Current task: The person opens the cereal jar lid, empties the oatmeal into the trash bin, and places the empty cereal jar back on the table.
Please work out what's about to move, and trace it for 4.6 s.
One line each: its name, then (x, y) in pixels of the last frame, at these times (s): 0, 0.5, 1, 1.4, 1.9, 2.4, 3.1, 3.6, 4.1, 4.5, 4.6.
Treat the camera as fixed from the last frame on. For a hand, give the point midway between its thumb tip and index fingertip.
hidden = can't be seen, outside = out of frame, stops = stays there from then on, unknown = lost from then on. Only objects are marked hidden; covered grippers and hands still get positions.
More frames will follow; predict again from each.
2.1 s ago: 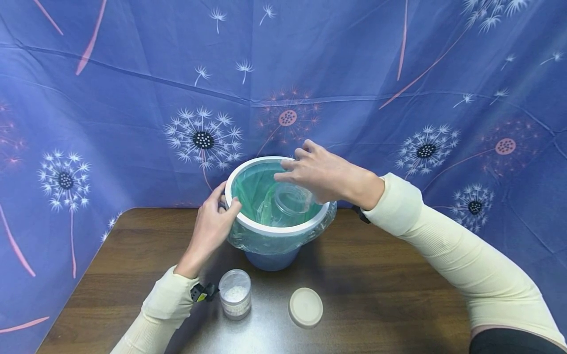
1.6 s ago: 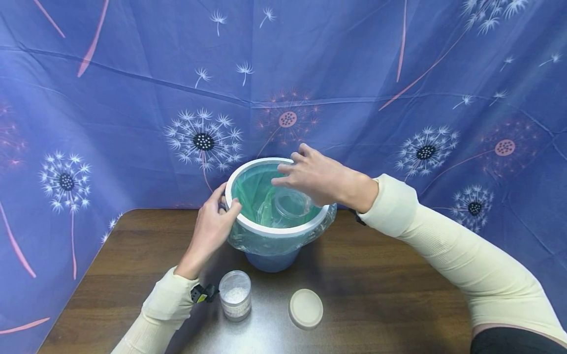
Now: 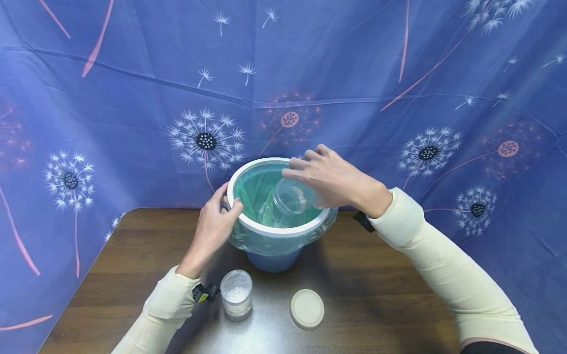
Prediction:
clear plastic cereal jar: (298, 191) (303, 188) (305, 185) (310, 164) (302, 182) (307, 177) (306, 179) (317, 179) (317, 183) (317, 178) (318, 178)
right hand: (304, 188) (308, 190) (309, 186) (314, 165) (305, 183) (311, 177) (307, 182) (318, 181) (319, 179) (319, 178) (320, 174)

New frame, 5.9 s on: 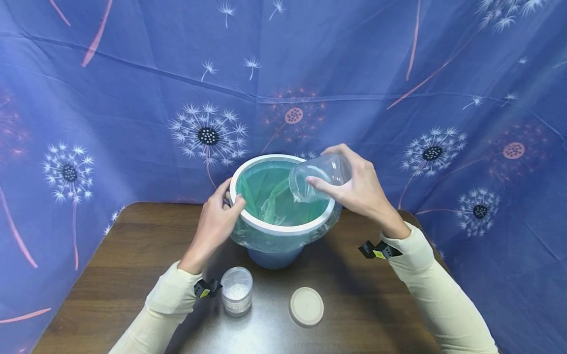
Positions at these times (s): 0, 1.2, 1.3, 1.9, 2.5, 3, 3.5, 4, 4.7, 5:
clear plastic cereal jar: (320, 177) (319, 176) (318, 177) (323, 180) (326, 178) (324, 173) (329, 178) (335, 180) (345, 183) (350, 185)
right hand: (324, 160) (323, 164) (323, 164) (329, 168) (334, 163) (330, 159) (338, 166) (347, 173) (361, 178) (366, 180)

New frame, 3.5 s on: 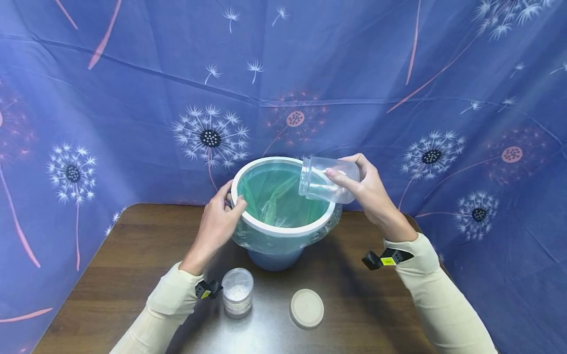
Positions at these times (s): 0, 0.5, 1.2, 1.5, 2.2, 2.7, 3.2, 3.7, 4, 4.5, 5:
clear plastic cereal jar: (330, 180) (335, 182) (346, 185) (351, 187) (358, 195) (365, 203) (368, 209) (371, 221) (369, 227) (370, 236) (369, 248)
right hand: (339, 168) (347, 175) (362, 180) (367, 182) (373, 191) (379, 195) (382, 201) (385, 213) (383, 221) (380, 229) (379, 240)

